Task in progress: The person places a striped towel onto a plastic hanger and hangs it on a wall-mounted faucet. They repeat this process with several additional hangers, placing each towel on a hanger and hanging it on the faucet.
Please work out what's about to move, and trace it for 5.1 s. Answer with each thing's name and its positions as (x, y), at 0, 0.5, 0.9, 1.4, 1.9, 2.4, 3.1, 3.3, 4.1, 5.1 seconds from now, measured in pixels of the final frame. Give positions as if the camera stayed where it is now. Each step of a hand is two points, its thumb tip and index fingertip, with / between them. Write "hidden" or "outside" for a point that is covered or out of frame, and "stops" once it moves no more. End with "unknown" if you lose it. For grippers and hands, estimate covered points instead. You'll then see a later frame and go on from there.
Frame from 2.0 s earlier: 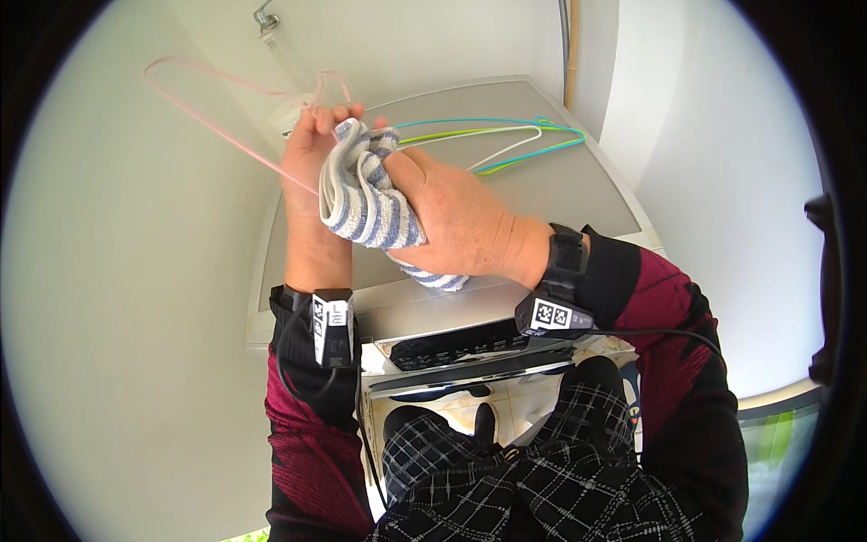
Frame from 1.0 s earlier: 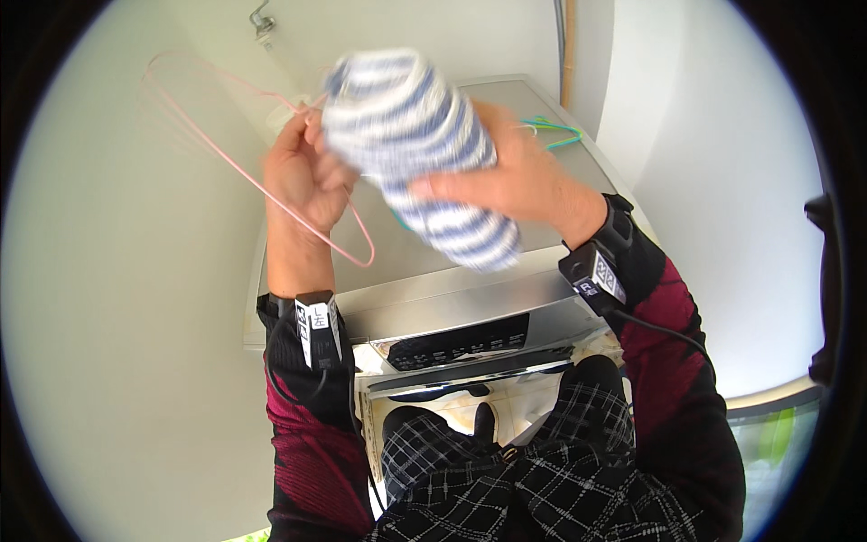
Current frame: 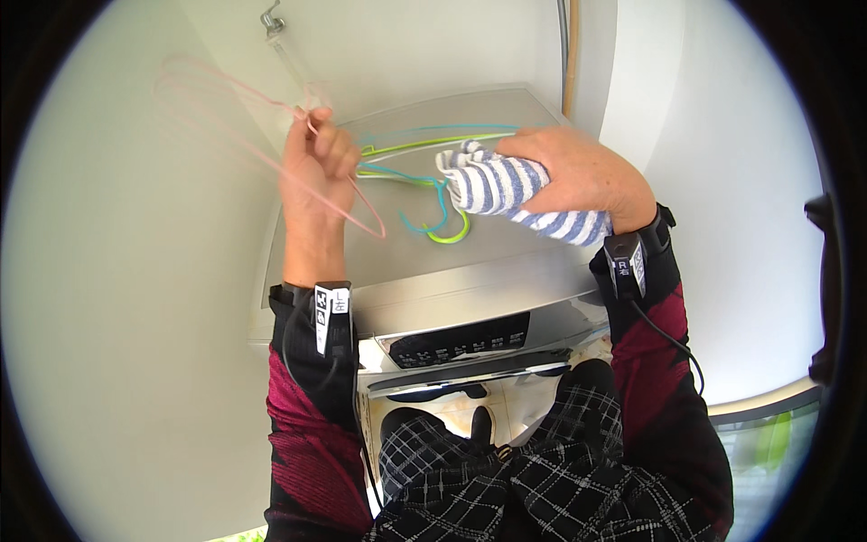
blue and white striped towel: (515, 190) (516, 209) (529, 206) (529, 206) (529, 206) (529, 206) (529, 206) (529, 206) (513, 195) (576, 49)
pink hanger: (278, 138) (362, 112) (426, 136) (615, 206) (682, 248) hidden hidden hidden hidden hidden
blue hanger: (431, 156) (431, 156) (431, 156) (431, 156) (431, 156) (431, 156) (431, 156) (431, 156) (436, 153) (343, 80)
left hand: (301, 110)/(326, 112) (325, 107)/(350, 110) (382, 115)/(399, 126) (309, 103)/(312, 96) (312, 123)/(319, 120) (310, 136)/(317, 133) (325, 130)/(331, 131) (335, 127)/(339, 128) (418, 185)/(425, 168) (363, 117)/(372, 84)
right hand: (531, 201)/(508, 161) (532, 239)/(511, 161) (530, 73)/(543, 36) (656, 65)/(650, 79) (697, 276)/(694, 278) (660, 284)/(659, 286) (673, 288)/(674, 281) (689, 263)/(687, 257) (525, 210)/(504, 173) (593, 31)/(589, 17)

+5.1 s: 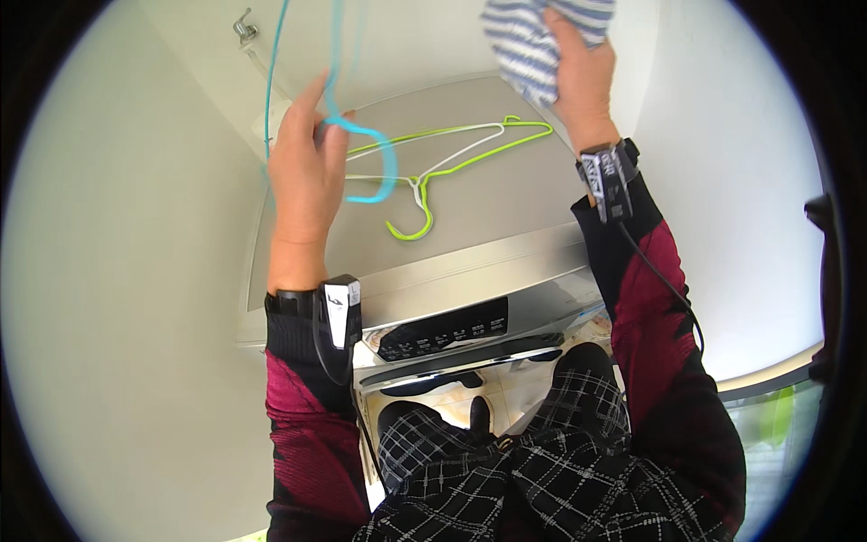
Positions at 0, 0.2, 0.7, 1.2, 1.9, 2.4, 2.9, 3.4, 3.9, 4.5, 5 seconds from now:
blue and white striped towel: (539, 38) (462, 65) (336, 170) (374, 160) (371, 191) (431, 92) (422, 120) (468, 85) (514, 39) (487, 72) (425, 98)
blue hanger: (314, 88) (340, 100) (275, 78) (251, 113) (309, 133) (380, 135) (383, 127) (417, 165) (413, 179) (416, 202) (409, 207)
left hand: (333, 123)/(340, 91) (303, 117)/(306, 78) (187, 144)/(224, 91) (167, 166)/(194, 122) (270, 130)/(295, 109) (301, 124)/(320, 119) (300, 115)/(330, 110) (330, 129)/(361, 130) (343, 125)/(367, 117) (366, 132)/(391, 125) (361, 137)/(387, 131)
right hand: (554, 19)/(551, 6) (466, 56)/(475, 37) (353, 207)/(350, 141) (403, 171)/(385, 123) (393, 210)/(369, 145) (437, 59)/(406, 69) (404, 116)/(397, 108) (466, 40)/(455, 55) (494, 14)/(509, 17) (479, 63)/(491, 56) (414, 89)/(422, 70)

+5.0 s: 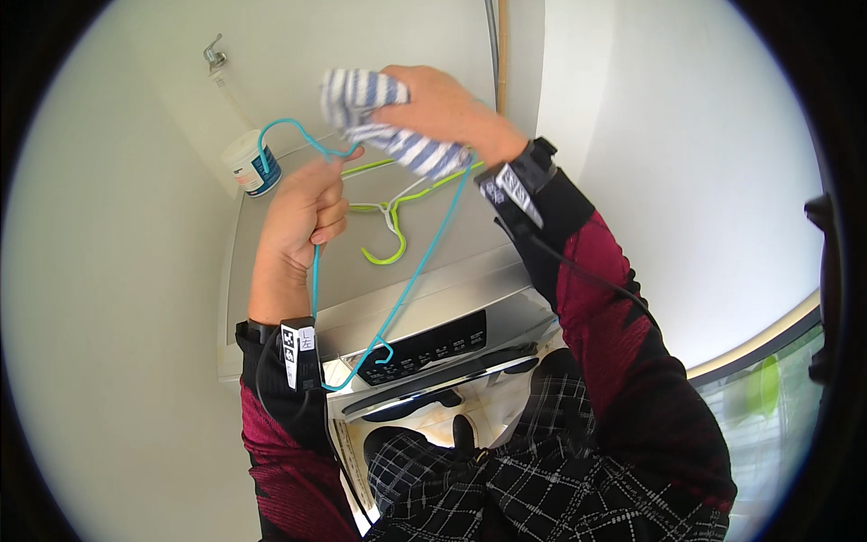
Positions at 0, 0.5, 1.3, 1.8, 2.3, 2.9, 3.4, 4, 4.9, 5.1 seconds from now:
blue and white striped towel: (393, 122) (485, 87) (417, 102) (348, 255) (472, 155) (486, 206) stops
blue hanger: (379, 230) (369, 200) (351, 173) (287, 145) (329, 169) (313, 164) (265, 176) (662, 175) (606, 259) (616, 270)
left hand: (333, 161)/(357, 155) (304, 153)/(329, 142) (289, 153)/(312, 144) (239, 166)/(260, 157) (250, 152)/(272, 151) (241, 154)/(263, 153) (229, 152)/(263, 131) (270, 152)/(300, 156) (262, 183)/(278, 187) (267, 184)/(282, 190)
right hand: (383, 113)/(390, 95) (488, 72)/(485, 82) (420, 72)/(390, 85) (340, 230)/(323, 235) (465, 141)/(453, 139) (501, 146)/(497, 142) (325, 230)/(329, 235) (682, 172)/(664, 153) (611, 261)/(614, 264) (606, 274)/(607, 277)

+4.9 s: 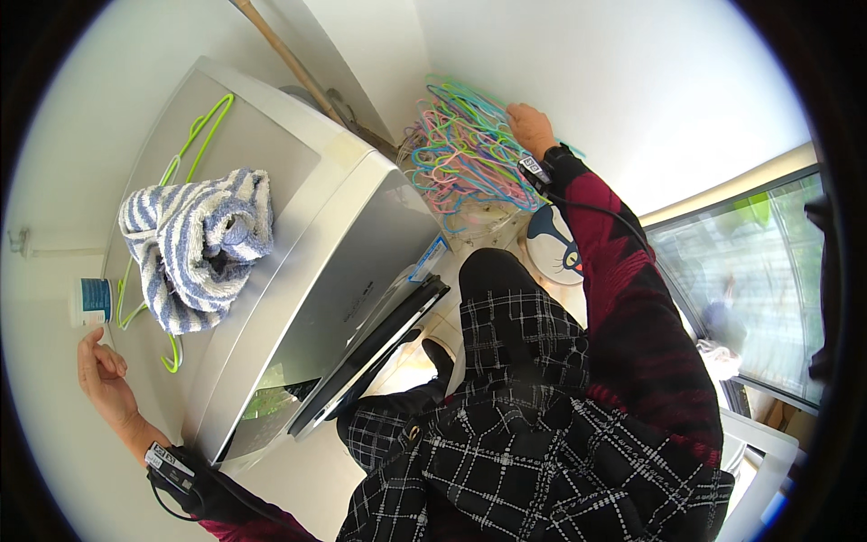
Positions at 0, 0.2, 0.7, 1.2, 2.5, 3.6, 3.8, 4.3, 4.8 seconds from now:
blue and white striped towel: (196, 247) (196, 247) (196, 247) (196, 247) (89, 174) (93, 258) (97, 230) (64, 227) (101, 192)
blue hanger: (494, 111) (516, 118) hidden hidden hidden hidden hidden hidden hidden
white hanger: (168, 173) (168, 173) (168, 173) (168, 173) (150, 256) (115, 297) (113, 299) (97, 278) (121, 282)
lime green hanger: (165, 203) (165, 203) (165, 203) (165, 203) (165, 203) (119, 273) (118, 270) (126, 305) (126, 305)
left hand: (85, 344)/(98, 327) (88, 343)/(102, 328) (83, 335)/(96, 320) (102, 305)/(106, 293) (140, 301)/(134, 298) (104, 316)/(98, 297) (96, 325)/(92, 311) (65, 338)/(74, 323) (82, 325)/(88, 317)
right hand: (503, 112)/(509, 113) (504, 129)/(508, 130) (514, 141)/(514, 140) (220, 161)/(193, 105) (84, 154)/(101, 117) (78, 214)/(75, 222) (89, 199)/(83, 201) (64, 204)/(70, 160) (108, 172)/(97, 126)

